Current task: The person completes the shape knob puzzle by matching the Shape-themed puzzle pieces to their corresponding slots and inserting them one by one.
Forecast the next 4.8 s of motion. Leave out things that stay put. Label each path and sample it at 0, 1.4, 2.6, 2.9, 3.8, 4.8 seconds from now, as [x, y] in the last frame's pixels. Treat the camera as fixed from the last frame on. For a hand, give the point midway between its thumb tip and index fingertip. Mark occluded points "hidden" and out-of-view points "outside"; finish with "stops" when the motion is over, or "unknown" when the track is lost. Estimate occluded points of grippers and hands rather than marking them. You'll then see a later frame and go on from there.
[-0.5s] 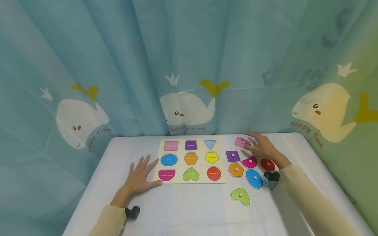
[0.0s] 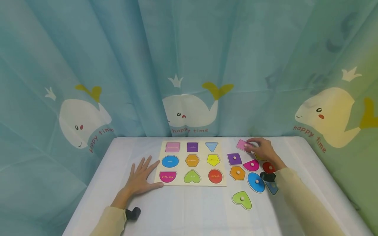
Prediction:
pink rectangle puzzle piece: [244, 146] [244, 144] [224, 140] [212, 141] [178, 144] [173, 147]
right hand: [246, 145] [247, 145] [225, 140] [213, 141] [178, 144] [173, 147]

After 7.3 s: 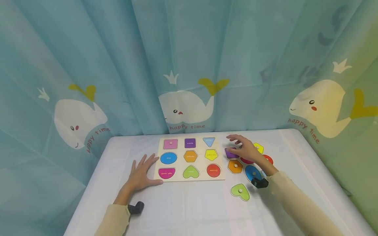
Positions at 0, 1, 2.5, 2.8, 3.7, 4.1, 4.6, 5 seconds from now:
purple square puzzle piece: [232, 153] [232, 153] [232, 153] [232, 153] [222, 142] [214, 137] [202, 138] [197, 140]
right hand: [227, 144] [231, 152] [232, 153] [232, 153] [223, 142] [214, 138] [202, 139] [196, 141]

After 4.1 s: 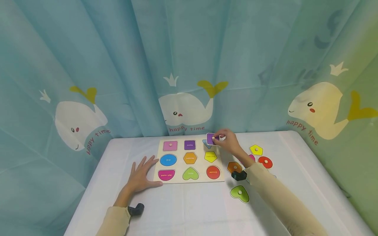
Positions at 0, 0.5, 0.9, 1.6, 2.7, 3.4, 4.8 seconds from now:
purple square puzzle piece: [213, 139] [201, 140] [196, 142] [190, 144] stops
right hand: [213, 139] [201, 140] [196, 142] [190, 145] [190, 145] [190, 145] [234, 147]

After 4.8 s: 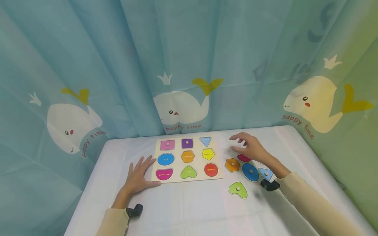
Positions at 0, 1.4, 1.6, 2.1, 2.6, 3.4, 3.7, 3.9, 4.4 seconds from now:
light blue triangle puzzle piece: [266, 174] [266, 174] [266, 173] [266, 173] [266, 174] [270, 167] [267, 155] [261, 148] [244, 136]
right hand: [231, 144] [265, 173] [265, 175] [266, 175] [266, 175] [271, 167] [267, 155] [262, 148] [246, 136]

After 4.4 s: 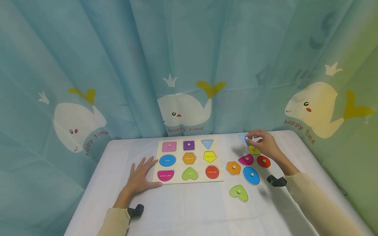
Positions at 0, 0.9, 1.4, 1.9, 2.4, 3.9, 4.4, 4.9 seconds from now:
light blue triangle puzzle piece: [246, 139] [213, 136] [208, 139] [207, 142] stops
right hand: [247, 140] [215, 137] [209, 140] [208, 142] [208, 142] [208, 143] [219, 141] [237, 149]

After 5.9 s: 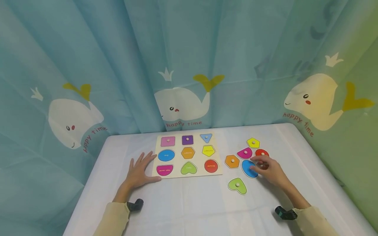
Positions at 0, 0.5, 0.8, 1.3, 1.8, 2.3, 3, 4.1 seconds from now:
blue oval puzzle piece: [250, 169] [250, 169] [250, 168] [250, 168] [249, 160] [238, 149] [211, 139] [174, 149]
right hand: [251, 164] [250, 167] [251, 168] [251, 168] [249, 159] [238, 147] [212, 139] [173, 149]

